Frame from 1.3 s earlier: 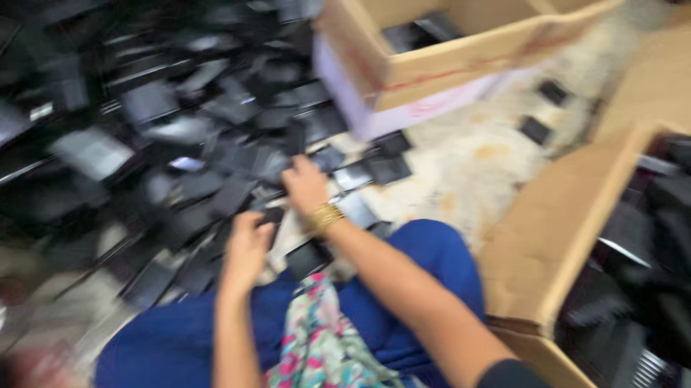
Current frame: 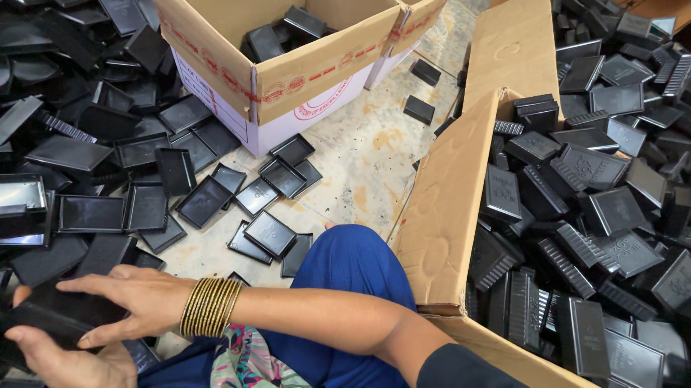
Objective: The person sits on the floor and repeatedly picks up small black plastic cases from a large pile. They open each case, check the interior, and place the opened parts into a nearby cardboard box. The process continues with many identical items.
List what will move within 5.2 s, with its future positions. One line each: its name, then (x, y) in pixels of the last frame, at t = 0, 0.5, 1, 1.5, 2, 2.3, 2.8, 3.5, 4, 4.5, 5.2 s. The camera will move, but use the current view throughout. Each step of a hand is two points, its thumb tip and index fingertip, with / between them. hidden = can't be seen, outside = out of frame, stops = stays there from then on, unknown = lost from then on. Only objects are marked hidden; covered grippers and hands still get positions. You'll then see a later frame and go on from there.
black plastic case half: (59, 327) (58, 324) (96, 324) (89, 345) hidden hidden hidden hidden hidden hidden hidden
black plastic case lid: (73, 307) (76, 305) (92, 311) (89, 334) hidden hidden hidden hidden hidden hidden hidden
black ribbed plastic case half: (224, 303) (224, 303) (224, 303) (224, 303) (224, 303) (238, 288) (168, 269) (123, 274) (109, 284) (98, 295) (94, 329)
black plastic case lid: (204, 202) (204, 202) (204, 202) (204, 202) (204, 202) (190, 210) (196, 196) (153, 215) (115, 265) (96, 287) (100, 338)
left hand: (14, 340)/(26, 291) (20, 335)/(22, 290) (14, 310)/(52, 322) outside/(48, 352) (73, 295)/(95, 285) (239, 307)/(215, 274) (148, 271)/(142, 254) (134, 289)/(115, 267) (71, 291)/(68, 265) (58, 296)/(57, 264) outside/(56, 341)
right hand: (86, 350)/(64, 285) (92, 348)/(61, 285) (122, 335)/(61, 281) (126, 345)/(120, 309) (199, 149)/(201, 132) (194, 214)/(211, 183) (215, 223)/(209, 170) (174, 207)/(167, 177) (142, 284)/(138, 245) (122, 307)/(101, 250) (134, 338)/(106, 311)

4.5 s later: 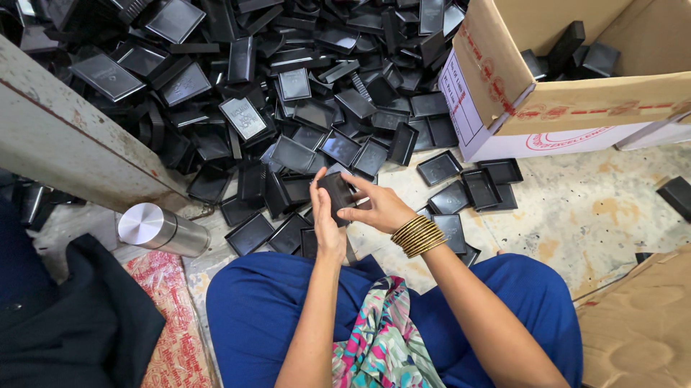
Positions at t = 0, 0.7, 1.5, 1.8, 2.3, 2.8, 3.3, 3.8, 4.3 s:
black ribbed plastic case half: (333, 202) (321, 220) hidden hidden hidden hidden hidden hidden hidden
black plastic case lid: (339, 195) (324, 228) hidden hidden hidden hidden hidden hidden hidden
black plastic case tray: (439, 168) (439, 168) (437, 170) (358, 210) (325, 203) (321, 205) (328, 201) (331, 198) (316, 228)
black plastic case lid: (449, 233) (449, 233) (449, 233) (434, 223) (411, 208) (389, 195) (344, 185) (338, 194) (318, 222)
left hand: (317, 188)/(323, 170) (266, 197)/(297, 214) (304, 187)/(321, 191) (336, 192)/(338, 190) (305, 187)/(317, 174) (297, 189)/(312, 177) (305, 187)/(319, 172) (312, 185)/(325, 168) (268, 199)/(303, 216)
right hand: (341, 217)/(346, 174) (337, 242)/(332, 214) (422, 180)/(426, 172) (381, 212)/(378, 206) (411, 227)/(420, 198) (391, 213)/(400, 188) (346, 210)/(355, 168) (335, 213)/(345, 176) (331, 244)/(328, 214)

